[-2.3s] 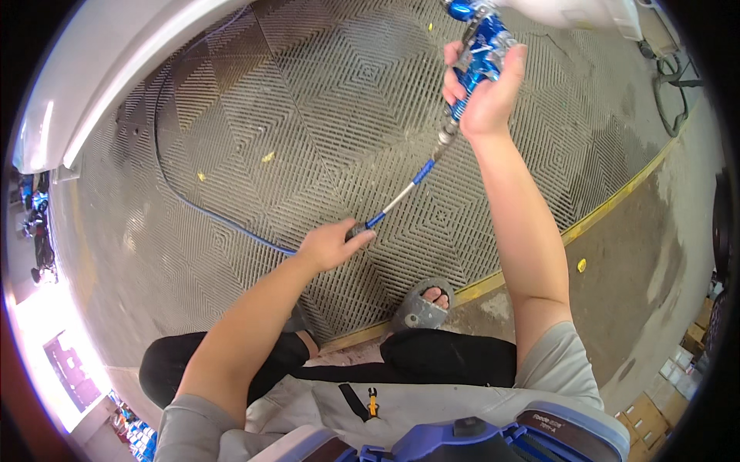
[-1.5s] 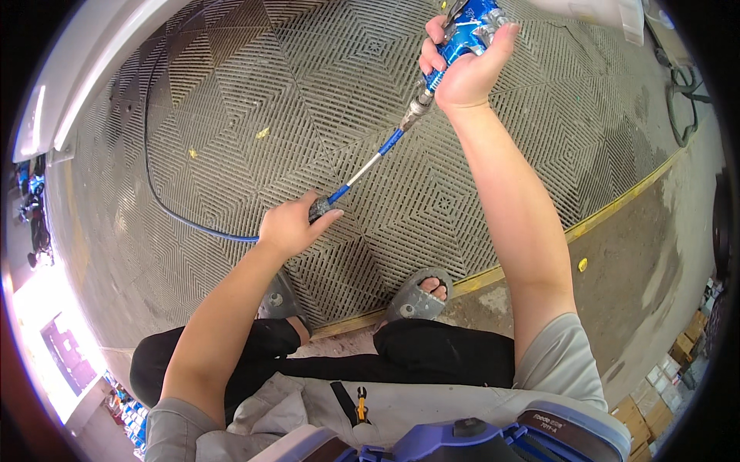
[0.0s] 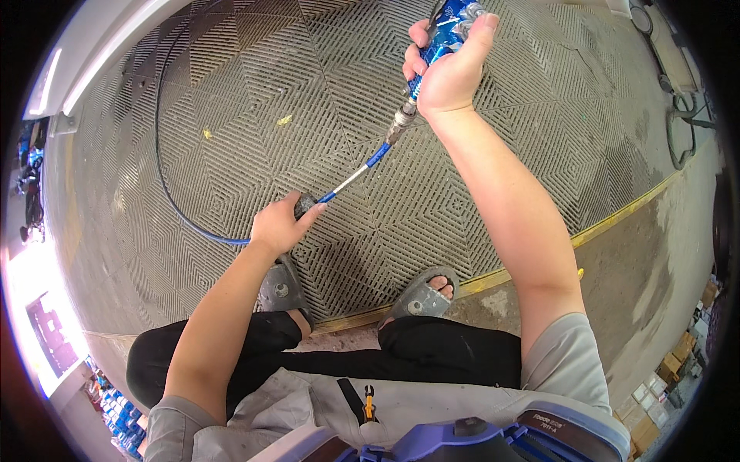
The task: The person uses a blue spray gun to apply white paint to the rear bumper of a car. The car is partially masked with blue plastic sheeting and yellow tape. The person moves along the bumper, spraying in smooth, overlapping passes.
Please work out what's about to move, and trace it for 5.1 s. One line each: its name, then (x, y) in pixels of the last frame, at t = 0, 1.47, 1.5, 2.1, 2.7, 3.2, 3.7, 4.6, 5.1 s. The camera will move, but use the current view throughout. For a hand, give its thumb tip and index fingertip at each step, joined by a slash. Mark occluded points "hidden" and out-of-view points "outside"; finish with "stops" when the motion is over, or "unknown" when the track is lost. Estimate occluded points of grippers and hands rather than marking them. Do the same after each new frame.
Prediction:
blue spray gun with white paint cup: (453, 21) (483, 18) (486, 19) (397, 4) outside outside outside (557, 17) (577, 55)
blue air hose with black ball fitting: (303, 207) (321, 206) (322, 207) (280, 229) (283, 189) (271, 175) (302, 167) (395, 144) (416, 119)
left hand: (325, 209)/(297, 208) (340, 212)/(314, 209) (341, 212)/(315, 209) (295, 297)/(296, 264) (331, 297)/(321, 270) (326, 278)/(319, 251) (326, 279)/(321, 251) (172, 293)/(168, 271) (175, 297)/(183, 296)
right hand: (497, 19)/(425, 29) (524, 26)/(450, 32) (529, 29)/(456, 33) outside/(362, 40) outside outside outside (596, 32)/(532, 16) (605, 78)/(545, 36)

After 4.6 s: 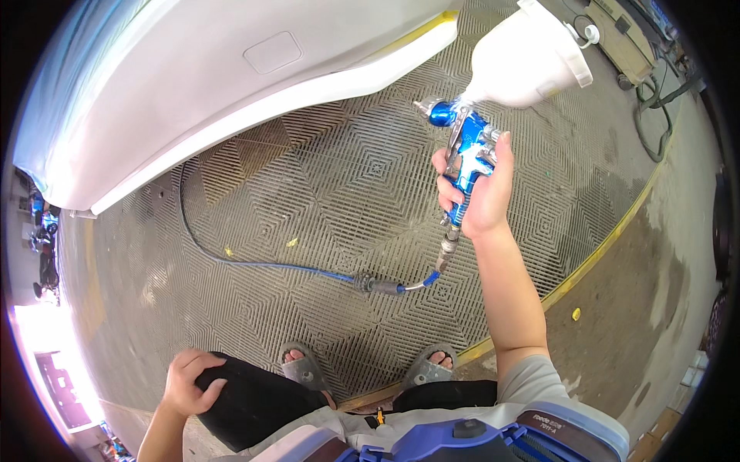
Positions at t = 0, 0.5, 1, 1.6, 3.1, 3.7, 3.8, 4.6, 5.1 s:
blue spray gun with white paint cup: (473, 136) (501, 156) (518, 382) hidden hidden hidden hidden hidden hidden
blue air hose with black ball fitting: (364, 282) (375, 263) (393, 454) outside hidden (635, 42) (631, 42) outside outside
left hand: (224, 380)/(221, 366) (224, 383)/(231, 383) (253, 452)/(254, 444) outside (674, 95)/(650, 81) (627, 34)/(619, 32) (638, 45)/(632, 47) outside outside
right hand: (510, 133)/(453, 144) (528, 167)/(473, 148) (492, 397)/(473, 389) unknown

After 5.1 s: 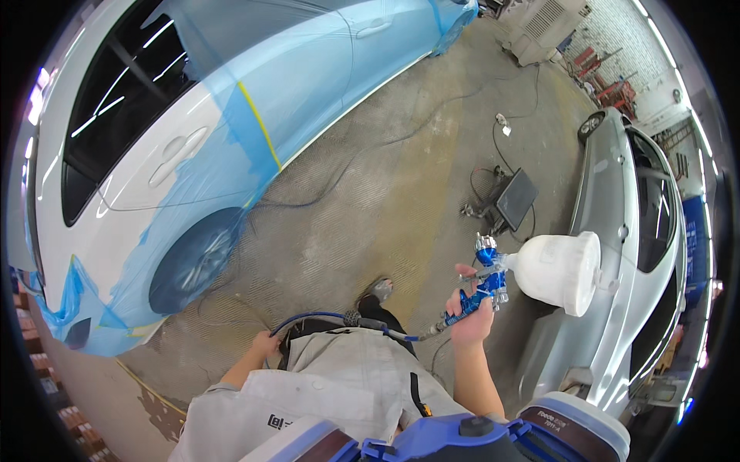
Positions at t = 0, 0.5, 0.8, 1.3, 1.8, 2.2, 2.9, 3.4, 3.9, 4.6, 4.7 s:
blue spray gun with white paint cup: (493, 277) (471, 120) (438, 92) (425, 79) (439, 74) (413, 106) (375, 136) (358, 135) (350, 147) (345, 171) (344, 173)
blue air hose with black ball fitting: (351, 318) (380, 260) (410, 157) (430, 113) (440, 110) (407, 138) (374, 177) (379, 178) (377, 174) (378, 187) (378, 188)
left hand: (280, 335)/(276, 342) (318, 302)/(316, 308) (345, 317)/(342, 319) (441, 319)/(441, 324) (477, 297)/(481, 302) (474, 298)/(479, 303) (393, 209)/(392, 208) (383, 188)/(381, 186) (365, 183)/(364, 182) (334, 177)/(313, 178) (335, 178)/(314, 178)
right hand: (489, 297)/(474, 268) (465, 129)/(457, 130) (426, 102)/(427, 102) (422, 91)/(419, 86) (441, 82)/(428, 84) (410, 114)/(404, 116) (372, 143)/(374, 136) (357, 142)/(360, 131) (351, 155)/(351, 139) (351, 181)/(343, 162) (352, 183)/(343, 164)

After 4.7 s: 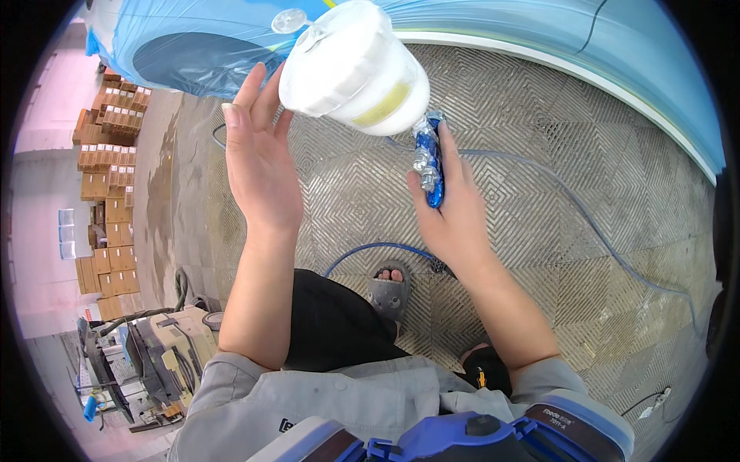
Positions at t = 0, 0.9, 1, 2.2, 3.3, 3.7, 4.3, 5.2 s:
blue spray gun with white paint cup: (427, 144) (401, 157) (400, 157) (551, 100) (522, 104) (495, 102) (523, 100) (563, 103)
blue air hose with black ball fitting: (437, 264) (374, 247) (374, 246) (436, 258) (389, 241) (374, 237) (386, 234) (411, 236)
left hand: (220, 113)/(261, 69) (241, 168)/(203, 98) (231, 179)/(195, 104) (406, 283)/(406, 238) (398, 251)/(390, 243) (382, 242)/(375, 233) (392, 240)/(387, 232) (419, 249)/(415, 231)
right hand: (414, 181)/(452, 126) (381, 198)/(423, 130) (376, 200)/(423, 129) (570, 100)/(523, 102) (543, 114)/(508, 110) (519, 112)/(477, 115) (543, 110)/(508, 112) (588, 111)/(549, 112)

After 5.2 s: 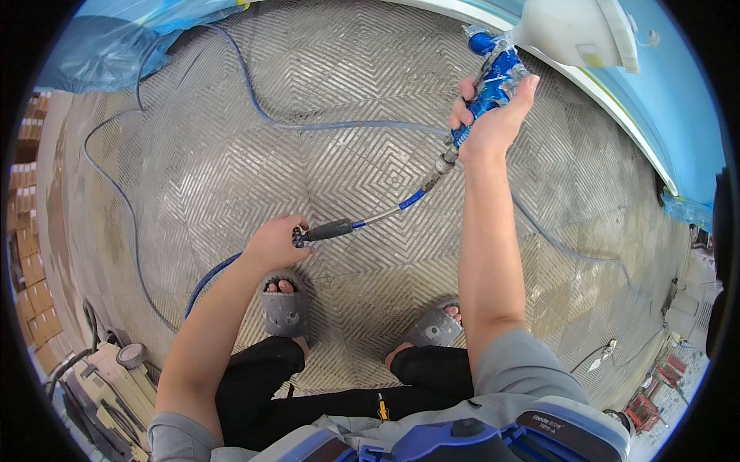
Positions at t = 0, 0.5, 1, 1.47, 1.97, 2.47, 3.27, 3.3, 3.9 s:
blue spray gun with white paint cup: (502, 67) (535, 89) (460, 79) (479, 85) (527, 100) (523, 104) (548, 102) (551, 105) (588, 140)
blue air hose with black ball fitting: (299, 237) (302, 228) (267, 222) (283, 217) (297, 216) (282, 226) (329, 221) (332, 220) (385, 208)
left hand: (311, 251)/(303, 229) (318, 248)/(299, 219) (279, 241)/(262, 216) (297, 234)/(280, 211) (311, 237)/(295, 202) (256, 298)/(223, 248) (265, 299)/(244, 245) (270, 299)/(250, 243) (321, 283)/(307, 220)
right hand: (538, 79)/(480, 77) (555, 105)/(507, 98) (497, 94)/(434, 94) (509, 101)/(452, 98) (552, 122)/(502, 108) (545, 124)/(493, 113) (571, 114)/(521, 108) (577, 118)/(528, 111) (608, 159)/(567, 141)

